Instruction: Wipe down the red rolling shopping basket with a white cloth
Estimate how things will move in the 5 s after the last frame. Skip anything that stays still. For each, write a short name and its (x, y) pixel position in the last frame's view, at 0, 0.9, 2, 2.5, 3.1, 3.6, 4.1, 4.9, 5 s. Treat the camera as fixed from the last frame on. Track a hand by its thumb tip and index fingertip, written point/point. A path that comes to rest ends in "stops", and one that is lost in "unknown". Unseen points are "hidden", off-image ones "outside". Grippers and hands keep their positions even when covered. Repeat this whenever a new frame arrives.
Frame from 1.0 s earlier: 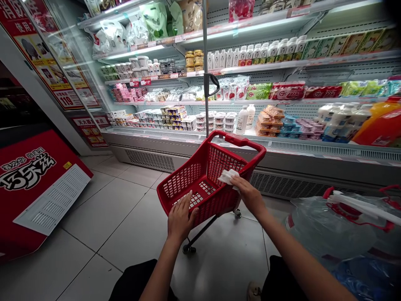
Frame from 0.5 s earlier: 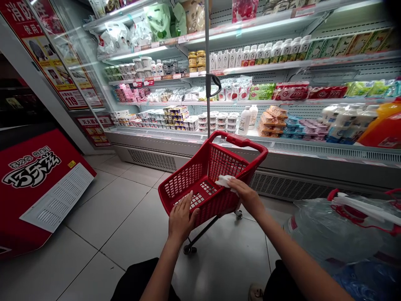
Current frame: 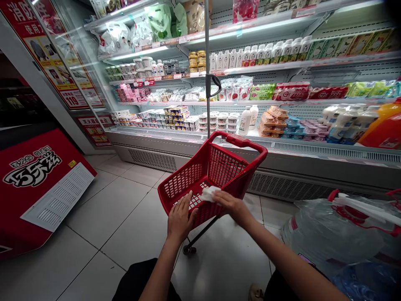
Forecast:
white cloth: (209, 194) (219, 184) (227, 177) (223, 182) (223, 179) (223, 179) (223, 180) (235, 166) (240, 161)
left hand: (196, 208)/(191, 192) (199, 208)/(194, 191) (200, 209)/(193, 191) (201, 208)/(193, 190) (202, 208)/(195, 190) (202, 208)/(195, 190) (201, 209)/(200, 195) (206, 211)/(207, 194) (201, 210)/(203, 194)
right hand: (224, 204)/(211, 197) (229, 197)/(217, 189) (237, 192)/(224, 183) (235, 195)/(221, 187) (233, 193)/(220, 185) (234, 192)/(222, 184) (239, 189)/(224, 183) (248, 172)/(234, 167) (253, 167)/(240, 162)

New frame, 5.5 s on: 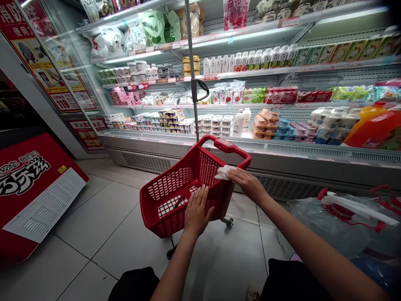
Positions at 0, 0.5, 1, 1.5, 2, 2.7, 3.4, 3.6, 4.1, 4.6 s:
red rolling shopping basket: (193, 187) (193, 187) (194, 187) (197, 185) (201, 182) (201, 182) (200, 180) (198, 181) stops
white cloth: (224, 172) (217, 179) (212, 182) (205, 187) (203, 189) (197, 195) (192, 199) (208, 183) (203, 190) (207, 203)
left hand: (213, 205)/(209, 187) (213, 207)/(208, 189) (216, 206)/(210, 186) (210, 210)/(201, 190) (200, 213)/(189, 194) (198, 212)/(188, 193) (185, 212)/(185, 198) (188, 212)/(187, 197) (194, 216)/(194, 198) (198, 211)/(200, 196)
right hand: (237, 180)/(225, 176) (230, 187)/(218, 182) (221, 194)/(211, 188) (214, 196)/(204, 189) (212, 198)/(202, 191) (207, 203)/(197, 198) (203, 207)/(192, 203) (216, 193)/(206, 188) (213, 199)/(202, 195) (216, 213)/(204, 208)

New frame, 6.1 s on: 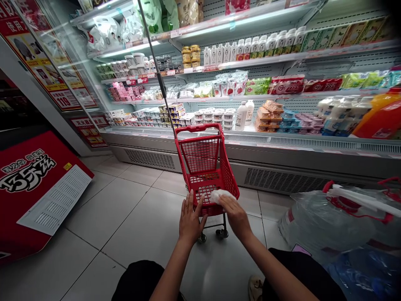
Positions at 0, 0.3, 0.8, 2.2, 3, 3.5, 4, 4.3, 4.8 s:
red rolling shopping basket: (206, 173) (205, 173) (205, 174) (193, 174) (187, 176) stops
white cloth: (219, 196) (216, 198) (212, 201) (225, 191) (224, 192) (221, 194) (222, 193) (223, 192) (220, 195)
left hand: (203, 212)/(203, 195) (200, 212)/(201, 195) (200, 214)/(203, 196) (211, 205)/(215, 189) (206, 207)/(212, 194) stops
right hand: (227, 208)/(216, 197) (228, 211)/(215, 202) (222, 214)/(210, 205) (236, 200)/(226, 191) (232, 197)/(223, 194) (235, 204)/(223, 196) (236, 203)/(223, 193) (235, 202)/(223, 192) (230, 204)/(219, 196)

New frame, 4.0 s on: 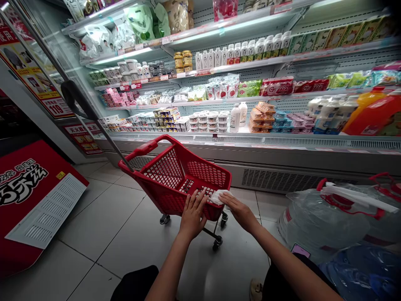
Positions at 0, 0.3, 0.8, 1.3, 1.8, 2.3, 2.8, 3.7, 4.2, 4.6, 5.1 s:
white cloth: (218, 196) (219, 196) (216, 199) (219, 193) (219, 201) (215, 202) (218, 196) (217, 194) (224, 183) (219, 203) (225, 184)
left hand: (202, 214)/(209, 197) (202, 214)/(209, 197) (201, 215)/(208, 196) (201, 215)/(208, 197) (202, 215)/(209, 196) (205, 215)/(210, 195) (204, 214)/(210, 193) (205, 215)/(209, 195) (205, 216)/(210, 196) (208, 215)/(211, 194) (196, 203)/(198, 182)
right hand: (232, 207)/(219, 197) (231, 206)/(219, 196) (227, 208)/(215, 200) (229, 202)/(218, 194) (228, 206)/(217, 201) (226, 206)/(215, 200) (232, 203)/(221, 194) (230, 201)/(217, 194) (234, 189)/(222, 183) (233, 210)/(219, 204) (236, 194)/(225, 181)

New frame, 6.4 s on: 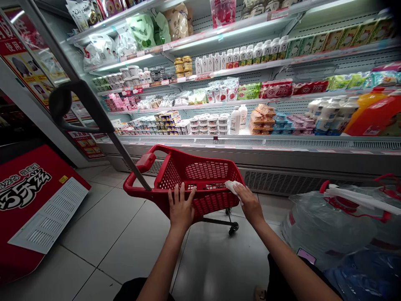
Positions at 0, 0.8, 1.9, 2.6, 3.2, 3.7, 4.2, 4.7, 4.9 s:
white cloth: (232, 186) (215, 188) (204, 188) (186, 192) (199, 189) (223, 187) (220, 189) (210, 191) (226, 191)
left hand: (192, 206)/(195, 187) (192, 205)/(194, 186) (179, 203)/(180, 185) (176, 201)/(177, 182) (187, 203)/(189, 186) (188, 205)/(192, 186) (184, 206)/(189, 186) (206, 208)/(208, 188) (201, 209)/(206, 189)
right hand: (245, 200)/(233, 185) (226, 200)/(214, 186) (217, 200)/(203, 188) (197, 200)/(184, 190) (211, 199)/(199, 188) (233, 198)/(221, 185) (234, 200)/(220, 187) (222, 200)/(209, 189) (238, 202)/(224, 188)

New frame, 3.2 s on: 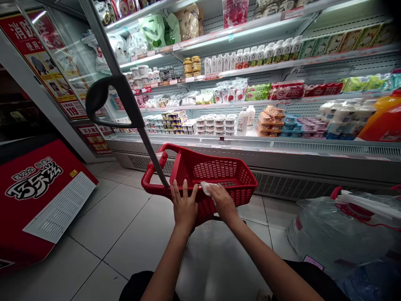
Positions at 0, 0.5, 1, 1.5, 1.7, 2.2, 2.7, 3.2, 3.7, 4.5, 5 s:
red rolling shopping basket: (203, 183) (201, 183) (199, 183) (196, 185) (194, 184) (196, 179) (198, 178) (195, 180) (194, 180) (191, 184) (190, 183)
white cloth: (206, 187) (230, 187) (228, 189) (217, 190) (233, 191) (218, 194) (224, 207) (231, 198) (233, 192) (224, 203) (214, 206)
left hand: (194, 201)/(197, 184) (195, 203)/(199, 184) (191, 203)/(196, 184) (213, 207)/(215, 187) (207, 208)/(214, 188) (213, 207)/(214, 187) (217, 213)/(219, 192) (213, 215)/(208, 194) (213, 211)/(205, 196) (188, 213)/(189, 196) (205, 224)/(204, 206)
right hand: (218, 198)/(206, 187) (241, 199)/(228, 185) (241, 201)/(228, 187) (229, 200)/(216, 189) (245, 203)/(232, 188) (232, 205)/(219, 194) (236, 217)/(224, 208) (243, 209)/(229, 199) (246, 198)/(234, 191) (236, 211)/(224, 205) (227, 209)/(214, 205)

